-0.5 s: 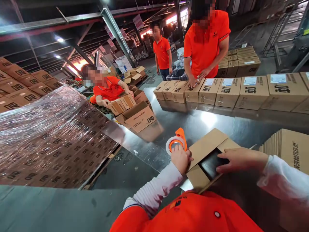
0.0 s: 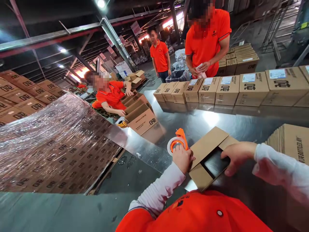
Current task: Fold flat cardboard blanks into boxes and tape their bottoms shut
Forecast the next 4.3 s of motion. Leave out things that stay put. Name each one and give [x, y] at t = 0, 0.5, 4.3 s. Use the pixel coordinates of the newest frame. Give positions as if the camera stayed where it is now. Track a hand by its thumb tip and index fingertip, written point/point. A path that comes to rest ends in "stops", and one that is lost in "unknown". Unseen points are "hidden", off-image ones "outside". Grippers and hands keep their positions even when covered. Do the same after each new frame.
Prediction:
brown cardboard box: [212, 159] [213, 155] [160, 115]

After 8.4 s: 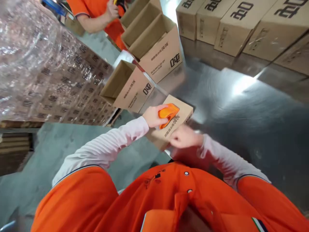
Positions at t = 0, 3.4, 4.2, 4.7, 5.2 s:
orange tape dispenser: [168, 113] [286, 179] [207, 149] [207, 152] [245, 200]
printed cardboard box with contents: [173, 121] [205, 51] stops
brown cardboard box blank: hidden outside [250, 230] outside outside
left hand: [166, 120]/[167, 107] [299, 211]/[277, 186] [215, 170]/[212, 158] [214, 172]/[221, 157] [241, 231]/[234, 185]
right hand: [172, 120]/[173, 123] outside unknown

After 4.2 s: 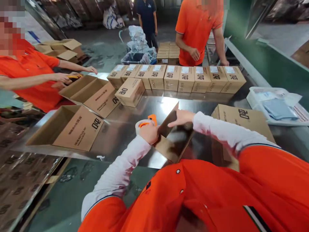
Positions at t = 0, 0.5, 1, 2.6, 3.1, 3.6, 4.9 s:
orange tape dispenser: [149, 124] [152, 127] [171, 130] [158, 155] hidden hidden [195, 138]
brown cardboard box blank: [173, 134] [180, 132] [181, 132] [184, 131] [155, 129] [112, 126] [101, 127]
brown cardboard box blank: [244, 129] [244, 129] [244, 129] [244, 129] [244, 129] hidden [256, 130]
left hand: [157, 130]/[156, 129] [160, 135]/[161, 128] [176, 143]/[167, 130] [152, 172]/[155, 156] unknown

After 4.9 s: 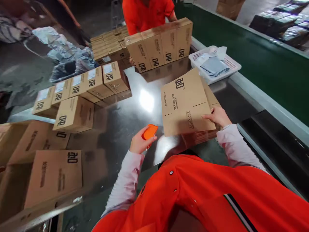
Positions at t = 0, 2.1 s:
orange tape dispenser: [150, 133] [120, 147]
brown cardboard box blank: [186, 103] [128, 141]
left hand: [155, 136]/[148, 127] [124, 155]/[112, 149]
right hand: [201, 117]/[207, 115] [126, 140]/[117, 143]

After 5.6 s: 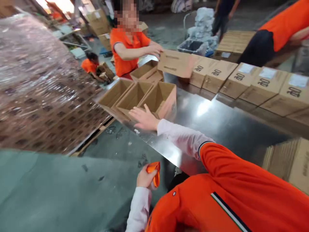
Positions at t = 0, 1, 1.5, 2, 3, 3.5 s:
orange tape dispenser: [154, 174] [230, 153] [212, 125] [204, 120] [233, 146] [239, 146]
brown cardboard box blank: [300, 164] outside [272, 169] [241, 158] [260, 160] [249, 156]
left hand: [155, 169]/[150, 164] [235, 163]/[229, 145] [216, 139]/[210, 135] [214, 135]/[209, 131] [235, 162]/[224, 136] [238, 161]/[230, 139]
right hand: [138, 123]/[132, 116] outside [222, 173]/[225, 172] [221, 153]/[229, 125] [225, 143]/[219, 139] [239, 132]/[236, 130]

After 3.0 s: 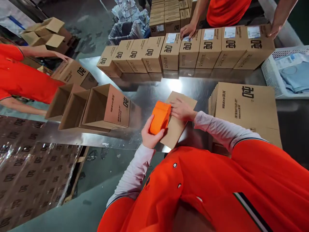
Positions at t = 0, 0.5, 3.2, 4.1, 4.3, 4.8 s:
orange tape dispenser: [160, 118] [166, 115] [162, 149] [138, 157] [137, 166] [139, 168]
brown cardboard box blank: [178, 119] [177, 119] [174, 118] [124, 119] [102, 118] [72, 110]
left hand: [163, 129]/[153, 114] [168, 128]/[159, 114] [163, 160]/[159, 146] [140, 155]/[134, 152] [137, 165]/[131, 162] [138, 168]/[134, 163]
right hand: [169, 116]/[165, 114] [177, 101]/[177, 100] [174, 93]/[183, 100] [136, 112]/[146, 106] [117, 123]/[119, 121] [104, 120]/[99, 114]

